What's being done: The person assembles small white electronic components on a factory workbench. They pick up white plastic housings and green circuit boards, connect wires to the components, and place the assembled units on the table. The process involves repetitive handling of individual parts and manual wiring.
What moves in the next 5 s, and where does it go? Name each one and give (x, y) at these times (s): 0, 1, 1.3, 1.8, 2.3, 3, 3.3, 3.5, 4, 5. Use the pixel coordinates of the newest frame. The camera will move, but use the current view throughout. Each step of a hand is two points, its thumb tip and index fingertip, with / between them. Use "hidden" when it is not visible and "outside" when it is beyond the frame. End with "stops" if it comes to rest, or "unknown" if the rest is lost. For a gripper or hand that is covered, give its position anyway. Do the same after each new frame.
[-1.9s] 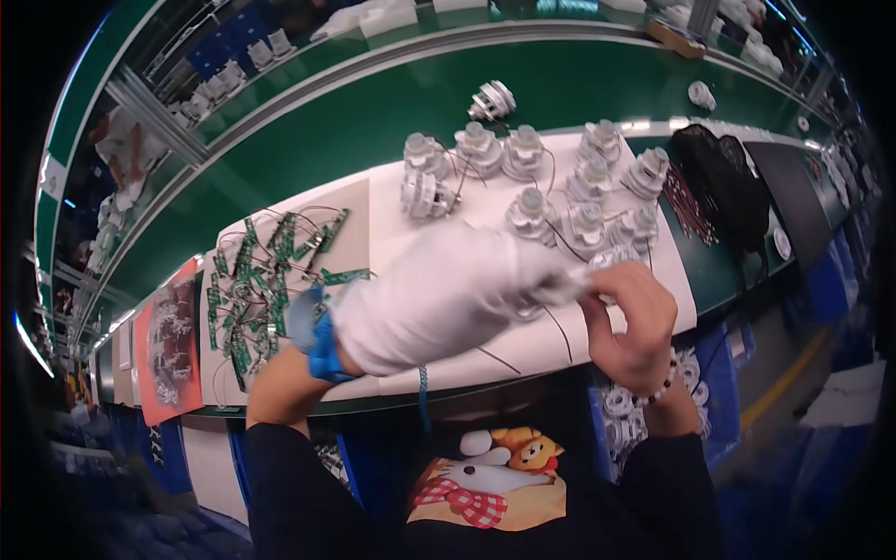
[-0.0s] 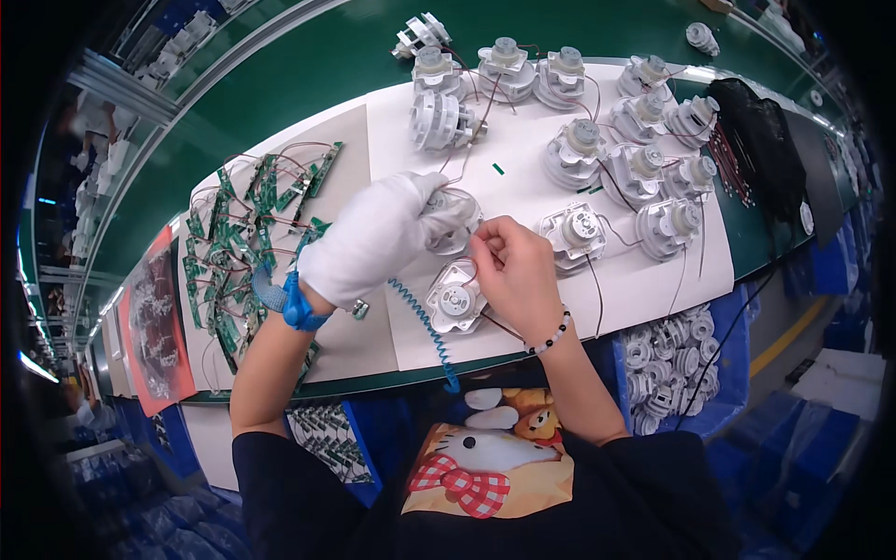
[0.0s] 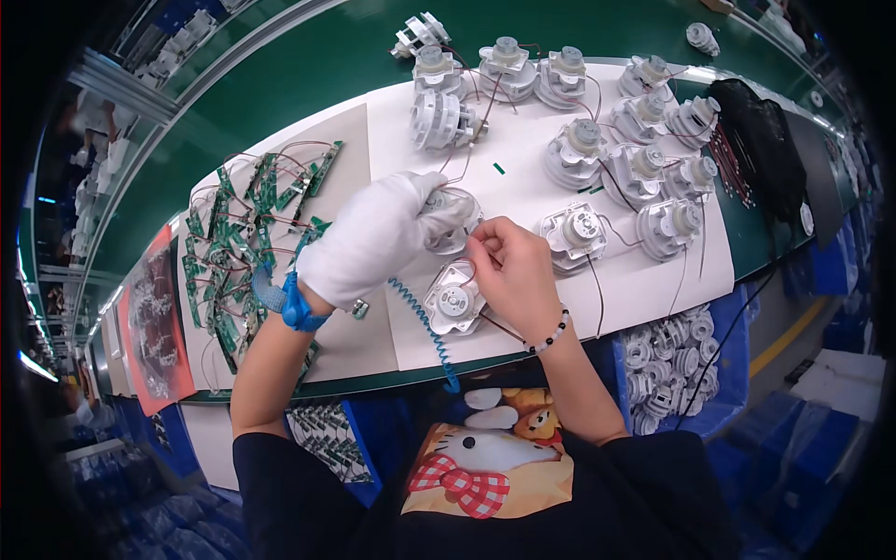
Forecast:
white plastic motor assembly: (420, 36) (420, 36) (420, 36) (318, 75) (292, 12) (504, 470) (529, 339) (525, 302) (574, 284) (567, 310)
red and black wire lead: (470, 235) (465, 244) (498, 276) (498, 276) (498, 276) (498, 276) (498, 276) hidden hidden hidden
red and black wire lead: hidden hidden hidden hidden hidden (785, 153) (688, 290) (589, 321) (634, 304) hidden
left hand: (458, 210)/(451, 201) (459, 226)/(458, 212) (421, 158)/(409, 133) (328, 84)/(329, 75) (273, 46)/(269, 30) (491, 471)/(471, 432) (531, 331)/(484, 340) (523, 295)/(479, 309) (545, 284)/(540, 272) (543, 324)/(552, 261)
right hand: (470, 244)/(475, 244) (459, 247)/(459, 247) (509, 296)/(520, 256) (718, 177)/(724, 170) (742, 160)/(741, 161) (789, 177)/(793, 169) (701, 298)/(706, 275) (627, 332)/(634, 317) (664, 327)/(672, 321) (617, 271)/(616, 267)

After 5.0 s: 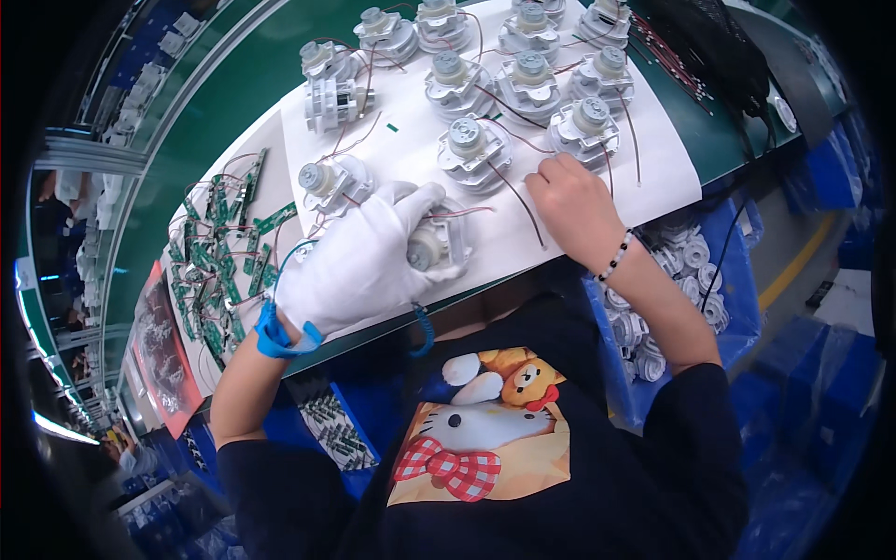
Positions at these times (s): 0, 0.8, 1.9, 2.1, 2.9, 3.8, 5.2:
white plastic motor assembly: (333, 186) (333, 186) (333, 186) (333, 186) hidden (434, 169) (386, 123)
white plastic motor assembly: (435, 244) (429, 230) (404, 217) (410, 215) (436, 235) (331, 158) (435, 256)
red and black wire lead: hidden (515, 235) (446, 257) (441, 257) (458, 277) (425, 264) (468, 283)
left hand: (442, 266)/(436, 200) (413, 241)/(427, 221) (411, 234)/(412, 181) (399, 236)/(413, 195) (453, 242)/(414, 228) (314, 108)/(296, 115) (432, 276)/(422, 229)
right hand: (544, 199)/(542, 194) (522, 248)/(519, 242) (450, 268)/(445, 261) (448, 268)/(444, 262) (458, 287)/(461, 287) (425, 269)/(424, 259) (474, 292)/(476, 287)

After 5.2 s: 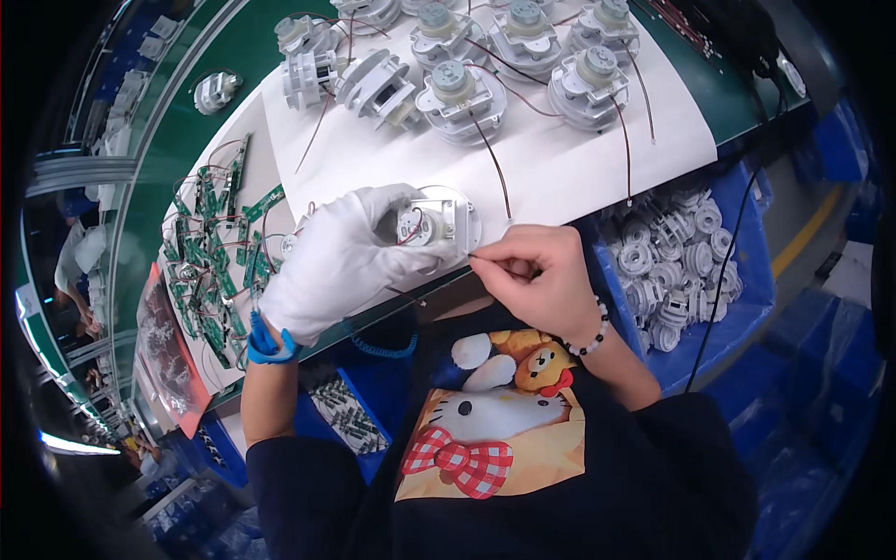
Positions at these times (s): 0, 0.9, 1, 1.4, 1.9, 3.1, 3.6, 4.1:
white plastic motor assembly: (434, 228) (429, 221) (424, 225) (367, 205) (336, 168) stops
white plastic motor assembly: (216, 92) (216, 92) (216, 92) (216, 92) (216, 92) hidden (58, 217) (394, 365)
red and black wire lead: (473, 256) (460, 237) (453, 240) (432, 239) (402, 238) stops
left hand: (432, 251)/(418, 200) (428, 264)/(434, 179) (414, 257)/(423, 182) (375, 223)/(365, 167) (132, 224)/(122, 172) unknown
right hand: (481, 267)/(482, 260) (465, 249)/(464, 249) (457, 247)/(455, 246) (403, 235)/(402, 227) (503, 264)/(495, 228) (615, 521)/(607, 491) outside (854, 381)/(847, 369)

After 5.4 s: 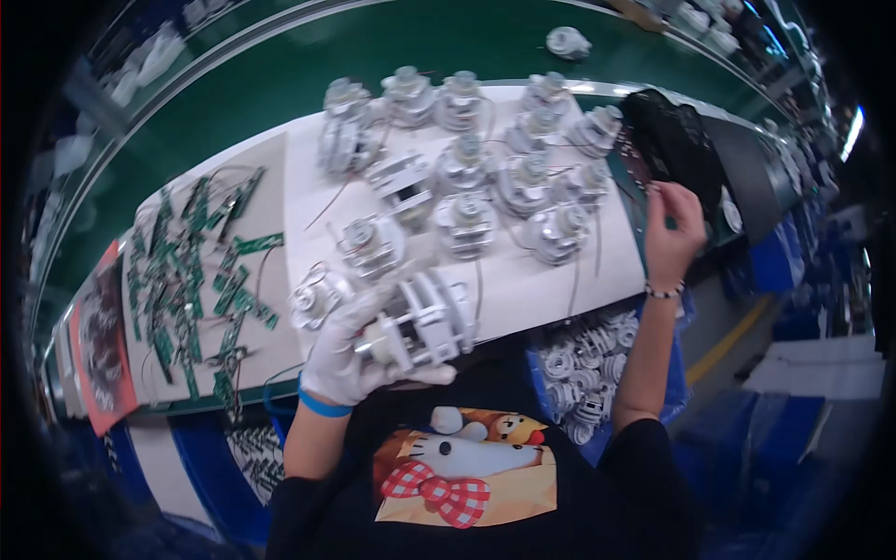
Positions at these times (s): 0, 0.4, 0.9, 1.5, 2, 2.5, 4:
white plastic motor assembly: (424, 322) (438, 309) (432, 298) (432, 298) (426, 296) (428, 294) (639, 227)
red and black wire lead: (648, 186) (492, 333) (472, 329) (463, 317) (463, 315) (472, 315) hidden
left hand: (366, 281)/(421, 266) (395, 311)/(433, 275) (395, 318)/(412, 296) (390, 309)/(406, 286) (393, 303)/(409, 282) (402, 305)/(414, 278) (480, 366)/(486, 336)
right hand: (655, 192)/(660, 185) (488, 335)/(494, 329) (472, 333)/(471, 323) (484, 346)/(471, 316) (471, 325)/(460, 317) (471, 323)/(466, 316) (598, 226)/(649, 212)

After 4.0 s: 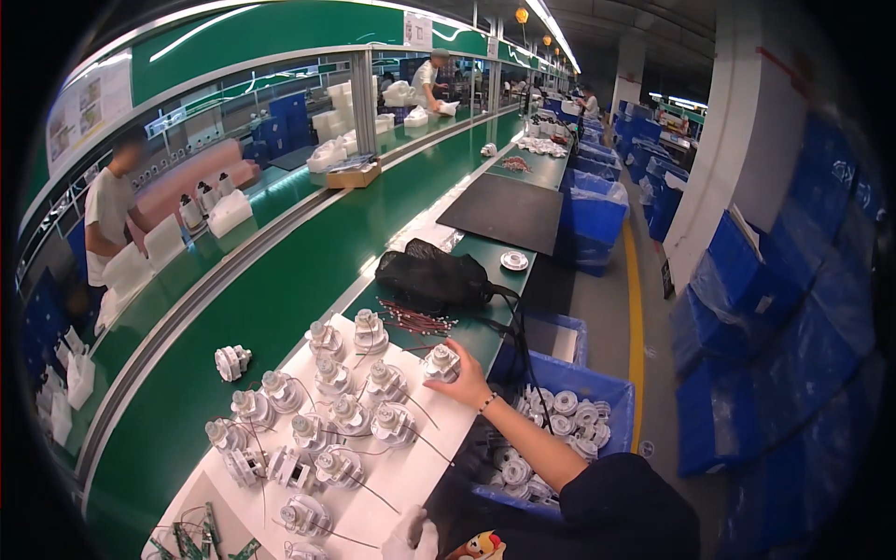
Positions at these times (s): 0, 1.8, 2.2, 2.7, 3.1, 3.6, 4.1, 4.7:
white plastic motor assembly: (442, 364) (425, 374) stops
white plastic motor assembly: (232, 363) (172, 371) (355, 550) (371, 554) (349, 544) (348, 553) (344, 540) (361, 512)
red and black wire lead: hidden hidden hidden hidden hidden hidden (439, 254) (424, 456)
left hand: (429, 532)/(417, 514) (406, 540)/(393, 521) outside/(362, 523) outside/(364, 527) (318, 554)/(343, 527) outside/(347, 518) (325, 545)/(335, 509) (406, 515)/(330, 512)
right hand: (426, 385)/(449, 339) (187, 390)/(170, 364) outside (428, 298)/(425, 296) (429, 311)/(434, 308) (429, 292)/(425, 293) (447, 263)/(446, 259) (434, 486)/(415, 472)

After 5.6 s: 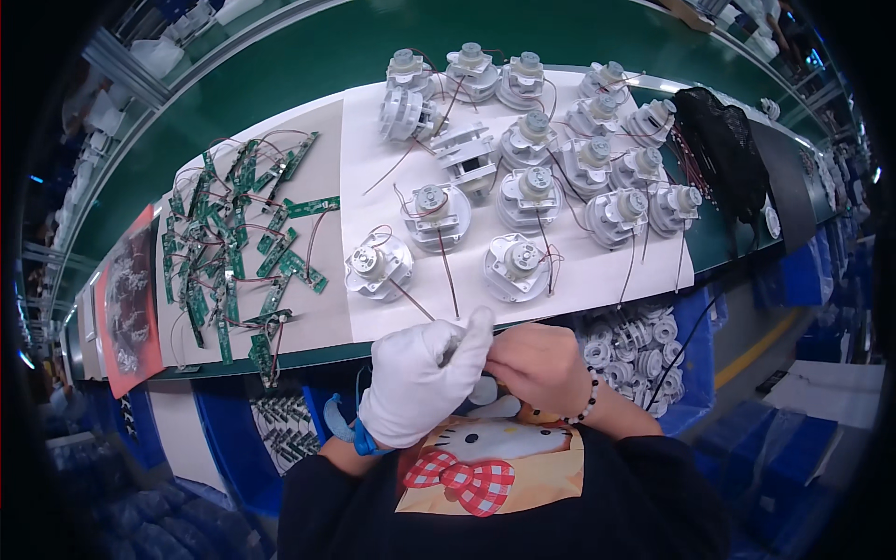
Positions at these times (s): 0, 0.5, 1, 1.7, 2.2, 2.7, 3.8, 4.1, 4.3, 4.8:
white plastic motor assembly: (517, 266) (517, 266) (518, 266) (510, 262) (508, 262) (507, 263) (317, 131) (334, 145) stops
red and black wire lead: (487, 356) (510, 342) (509, 305) (510, 289) (510, 289) (509, 289) (366, 164) (372, 182) (379, 177) (379, 177)
left hand: (479, 331)/(461, 338) (490, 353)/(500, 334) (490, 273)/(517, 247) (493, 268)/(509, 237) (489, 272)/(508, 238) (491, 276)/(505, 238) (324, 120)/(302, 111) (345, 145)/(334, 115) (331, 140)/(300, 99) (277, 132)/(252, 93)
right hand: (482, 369)/(481, 348) (500, 351)/(493, 350) (512, 313)/(509, 309) (512, 295)/(514, 295) (512, 293)/(516, 292) (508, 291)/(512, 290) (668, 165)/(670, 153) (686, 111)/(689, 107) (670, 124)/(672, 119) (642, 137)/(666, 100)

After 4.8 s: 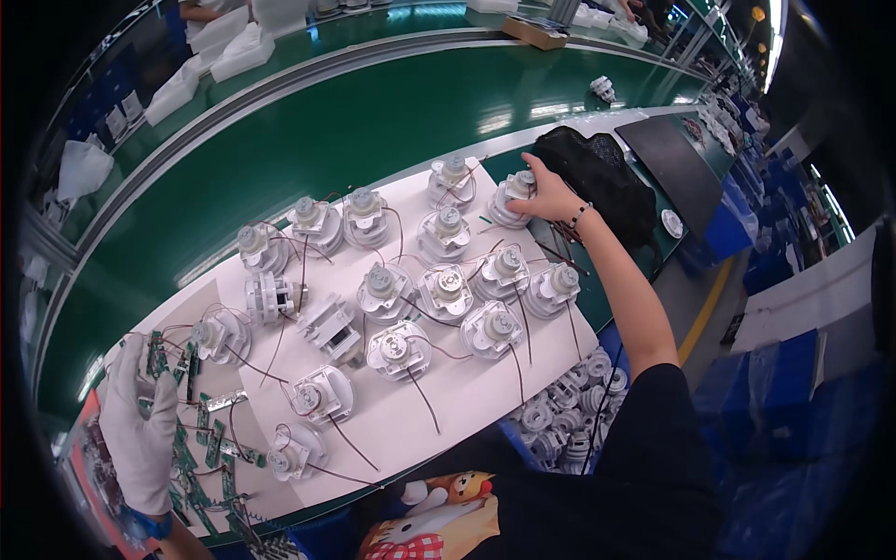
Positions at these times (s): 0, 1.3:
white plastic motor assembly: (512, 200) (352, 447)
left hand: (167, 380)/(132, 338) (390, 456)/(337, 401)
right hand: (508, 211)/(525, 155) (585, 164)/(588, 174)

